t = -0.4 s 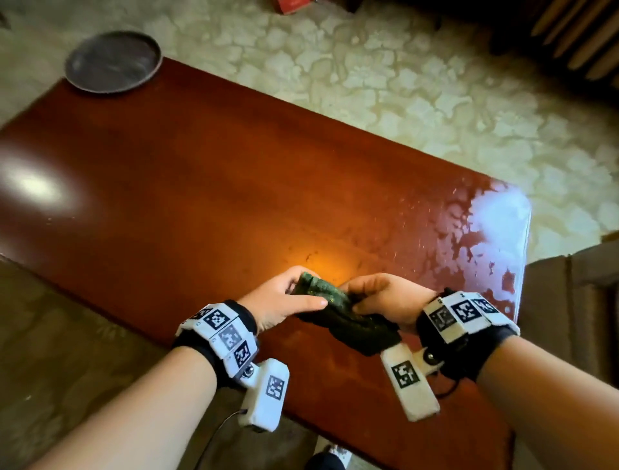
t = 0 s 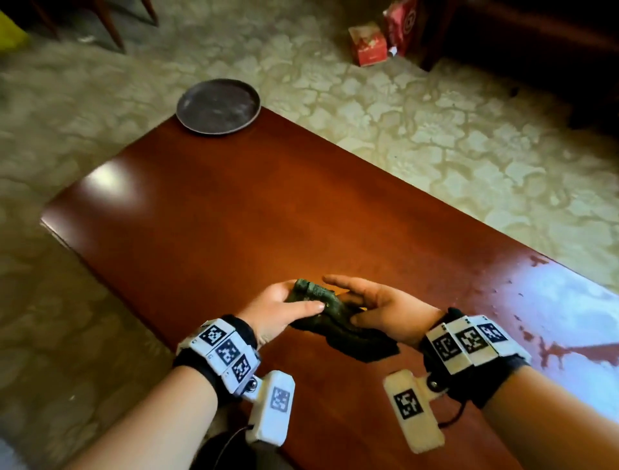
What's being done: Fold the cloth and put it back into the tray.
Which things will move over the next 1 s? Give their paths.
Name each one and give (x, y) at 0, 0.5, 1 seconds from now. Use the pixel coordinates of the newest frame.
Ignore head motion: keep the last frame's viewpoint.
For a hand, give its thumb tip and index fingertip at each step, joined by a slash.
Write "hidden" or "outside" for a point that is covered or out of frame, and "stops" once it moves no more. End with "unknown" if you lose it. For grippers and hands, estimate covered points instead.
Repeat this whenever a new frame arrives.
dark green cloth: (340, 322) (188, 217) (180, 162)
left hand: (319, 307)/(323, 298) (169, 200)/(175, 203) (155, 157)/(165, 161)
right hand: (351, 322)/(323, 280) (199, 220)/(209, 196) (199, 162)/(211, 141)

